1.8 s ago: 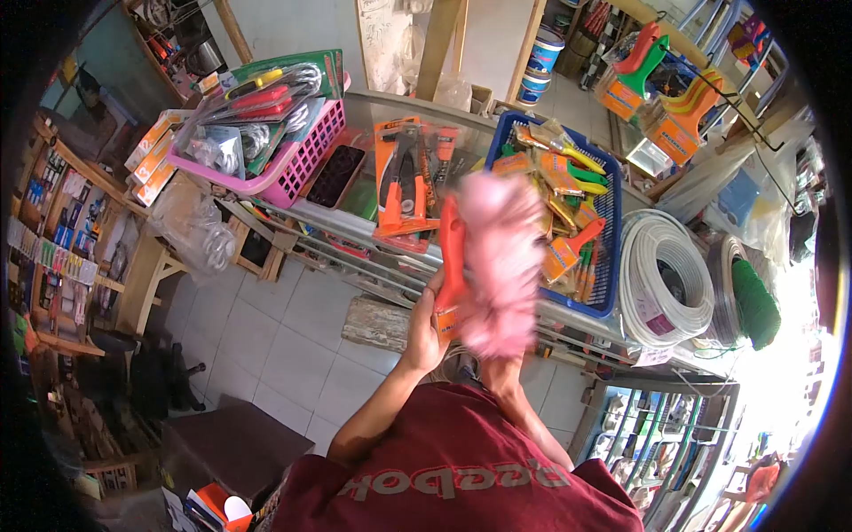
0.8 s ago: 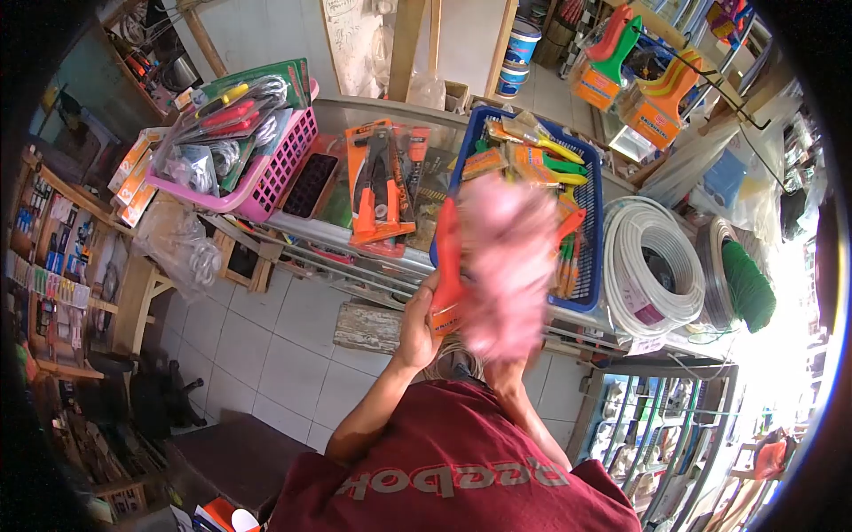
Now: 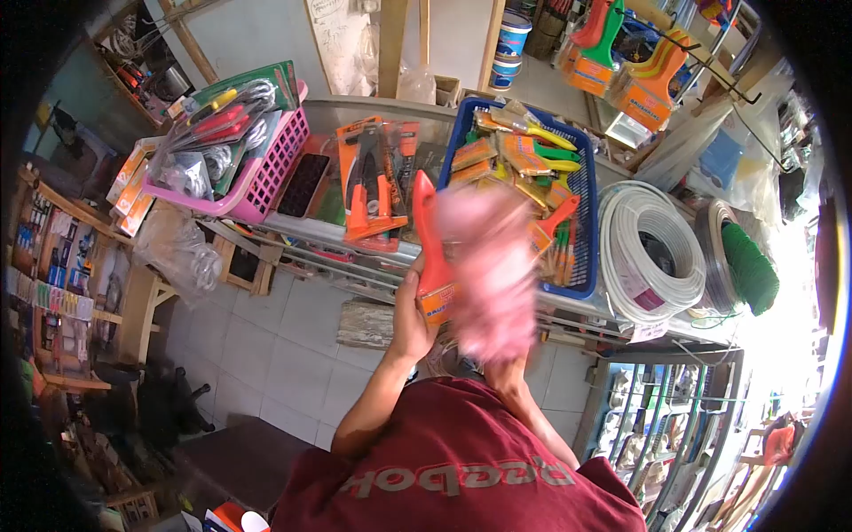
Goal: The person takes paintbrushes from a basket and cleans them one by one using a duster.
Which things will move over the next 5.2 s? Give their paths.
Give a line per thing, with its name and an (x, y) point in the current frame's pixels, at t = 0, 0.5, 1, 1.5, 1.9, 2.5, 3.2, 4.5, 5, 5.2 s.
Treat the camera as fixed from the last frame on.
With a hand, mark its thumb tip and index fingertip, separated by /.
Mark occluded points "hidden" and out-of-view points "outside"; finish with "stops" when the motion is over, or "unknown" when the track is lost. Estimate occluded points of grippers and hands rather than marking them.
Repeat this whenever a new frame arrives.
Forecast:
pink feather duster: (490, 277) (464, 290) (464, 293) (424, 323) (452, 294) (449, 298) (447, 312) (485, 267) (454, 286) (424, 297)
paintbrush with red-orange handle: (431, 255) (410, 204) (418, 210) (361, 224) (370, 212) (363, 219) (365, 231) (376, 254) (334, 285) (313, 301)
left hand: (410, 271)/(439, 247) (399, 258)/(426, 234) (386, 247)/(419, 224) (337, 246)/(390, 222) (352, 250)/(390, 222) (345, 241)/(421, 226) (376, 252)/(384, 233) (370, 275)/(364, 252) (332, 309)/(328, 288) (307, 324)/(307, 306)
right hand: (476, 341)/(479, 320) (482, 342)/(481, 319) (493, 341)/(491, 321) (466, 353)/(474, 321) (473, 342)/(477, 314) (482, 344)/(475, 324) (501, 335)/(486, 314) (471, 347)/(473, 323) (444, 360)/(440, 348) (430, 367)/(431, 348)

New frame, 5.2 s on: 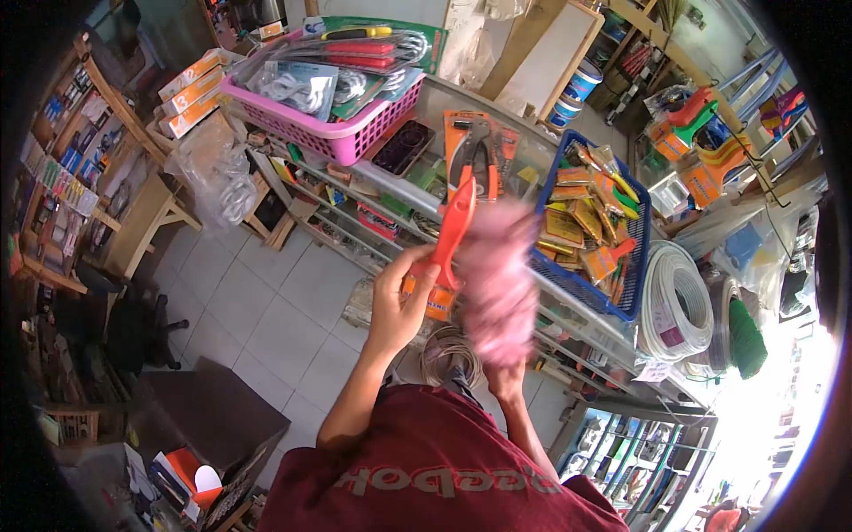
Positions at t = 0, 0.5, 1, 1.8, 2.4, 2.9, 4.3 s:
pink feather duster: (499, 286) (495, 294) (491, 271) (580, 267) (506, 282) (491, 286) (510, 269)
paintbrush with red-orange handle: (449, 250) (408, 289) (402, 289) (554, 228) (531, 174) (503, 181) (473, 227)
left hand: (436, 270)/(436, 254) (393, 306)/(400, 292) (385, 296)/(397, 289) (547, 231)/(548, 233) (536, 213)/(521, 212) (516, 208)/(493, 204) (459, 234)/(486, 203)
right hand: (489, 353)/(490, 336) (483, 363)/(473, 358) (474, 343)/(473, 331) (538, 326)/(539, 311) (540, 317)/(543, 296) (525, 326)/(529, 306) (512, 340)/(507, 324)

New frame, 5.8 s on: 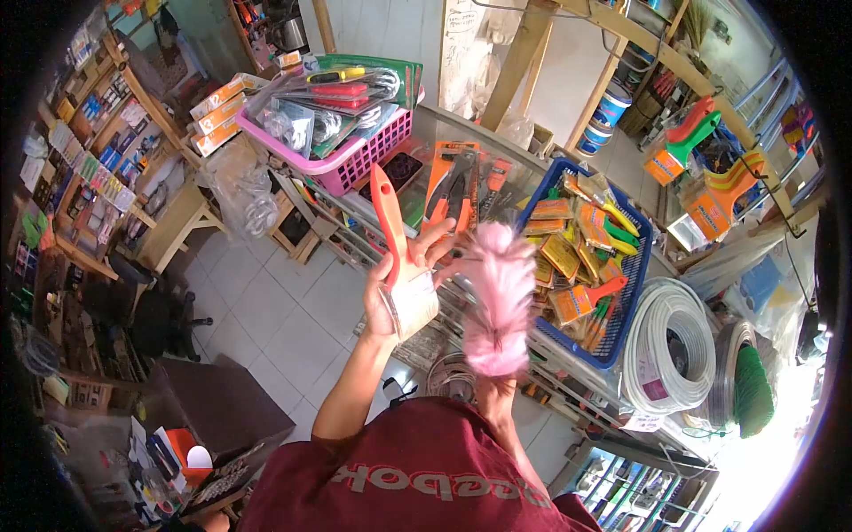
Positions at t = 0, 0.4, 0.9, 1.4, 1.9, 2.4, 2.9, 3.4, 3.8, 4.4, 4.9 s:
pink feather duster: (497, 303) (420, 344) (444, 335) (484, 320) (503, 316) (538, 309) (512, 303) (515, 302) (463, 346) (475, 352) (536, 347)
paintbrush with red-orange handle: (399, 255) (396, 230) (402, 225) (410, 239) (427, 255) (418, 257) (376, 244) (386, 255) (401, 233) (419, 261) (415, 273)
left hand: (386, 252)/(424, 259) (393, 247)/(425, 252) (403, 241)/(422, 244) (423, 245)/(443, 227) (431, 246)/(448, 212) (437, 261)/(428, 210) (399, 250)/(403, 229) (388, 228)/(400, 244) (416, 218)/(422, 239) (423, 229)/(421, 252) (409, 230)/(409, 252)
right hand: (478, 373)/(481, 355) (465, 378)/(467, 358) (478, 373)/(482, 349) (481, 376)/(486, 354) (495, 372)/(498, 353) (493, 375)/(498, 359) (484, 369)/(484, 353) (479, 379)/(481, 356) (487, 381)/(491, 365) (485, 380)/(480, 374) (487, 384)/(486, 372)

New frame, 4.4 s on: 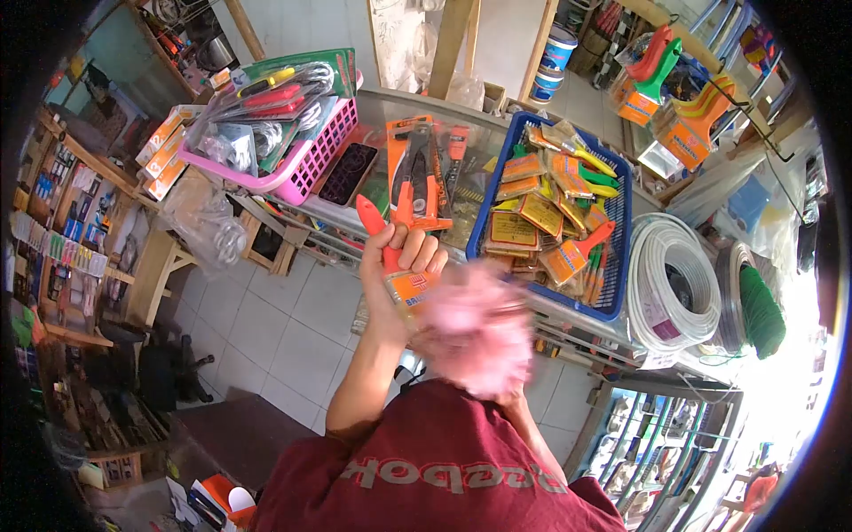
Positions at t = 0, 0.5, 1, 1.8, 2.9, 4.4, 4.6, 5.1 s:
pink feather duster: (475, 330) (536, 310) (516, 306) (423, 392) (449, 319) (530, 344) (534, 346) (540, 351)
paintbrush with red-orange handle: (394, 259) (393, 274) (401, 283) (390, 260) (709, 175) (664, 79) (659, 77) (650, 84)
left hand: (390, 224)/(394, 250) (375, 230)/(381, 253) (408, 271)/(423, 290) (364, 231)/(391, 232) (729, 202)/(715, 173) (674, 80)/(651, 68) (672, 79)/(650, 66) (655, 173)/(650, 147)
right hand: (493, 356)/(486, 351) (495, 358)/(491, 345) (489, 360)/(488, 342) (477, 372)/(472, 356) (492, 341)/(491, 325) (524, 343)/(525, 335) stops

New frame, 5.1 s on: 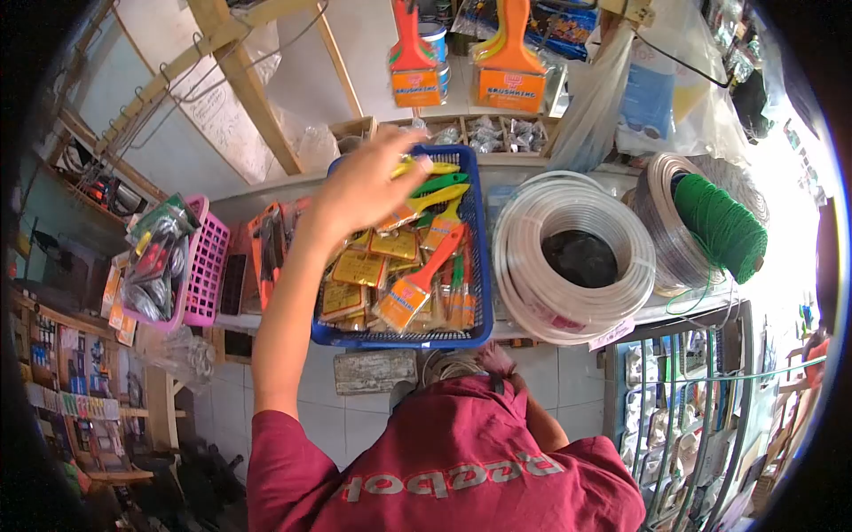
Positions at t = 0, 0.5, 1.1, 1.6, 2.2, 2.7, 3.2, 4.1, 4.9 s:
pink feather duster: (494, 359) (476, 366) (481, 378) (484, 379) (481, 377) (479, 373) (412, 416) (372, 396) (418, 340)
paintbrush with red-orange handle: (418, 281) (418, 281) (423, 287) (417, 273) (370, 257) (271, 310) (299, 330) (278, 333) (283, 293)
left hand: (428, 168)/(422, 136) (408, 271)/(415, 263) (422, 300)/(415, 264) (413, 293)/(425, 278) (372, 258)/(369, 226) (247, 314)/(274, 280) (270, 334)/(300, 325) (246, 344)/(261, 309) (250, 291)/(264, 259)
right hand: (477, 359)/(474, 350) (464, 363)/(456, 347) (468, 376)/(465, 359) (469, 376)/(467, 358) (471, 378)/(462, 362) (493, 404)/(493, 395) (429, 399)/(425, 385) (405, 412)/(401, 401) (401, 392)/(397, 382)

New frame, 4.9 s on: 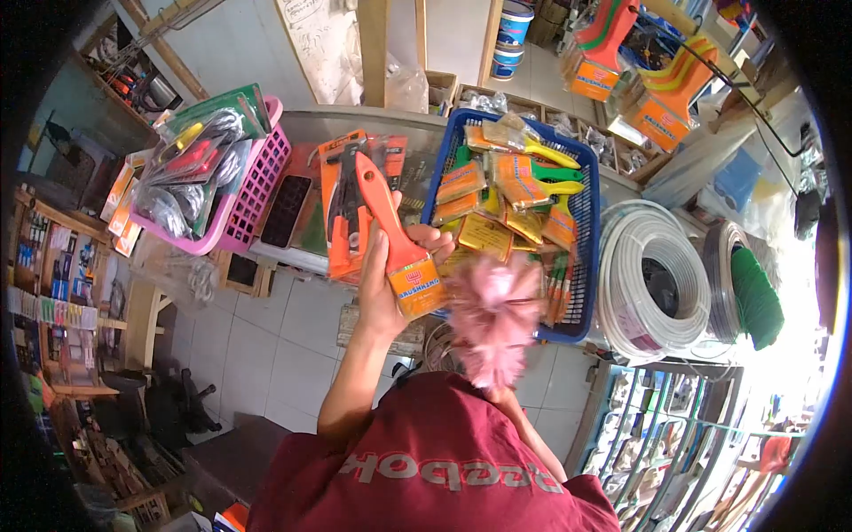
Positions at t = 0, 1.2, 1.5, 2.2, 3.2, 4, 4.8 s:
pink feather duster: (493, 321) (403, 372) (406, 365) (390, 354) (392, 326) (417, 286) (407, 308)
paintbrush with red-orange handle: (398, 243) (351, 305) (323, 319) (321, 302) (315, 276) (346, 340) (339, 357)
left hand: (372, 233)/(391, 197) (325, 308)/(347, 262) (306, 329)/(319, 282) (303, 323)/(335, 284) (331, 331)/(349, 300) (341, 344)/(352, 323) (325, 346)/(336, 318)
right hand: (462, 371)/(459, 360) (442, 389)/(438, 368) (448, 398)/(438, 383) (435, 383)/(426, 370) (436, 366)/(423, 349) (426, 364)/(424, 340) (428, 377)/(422, 351)

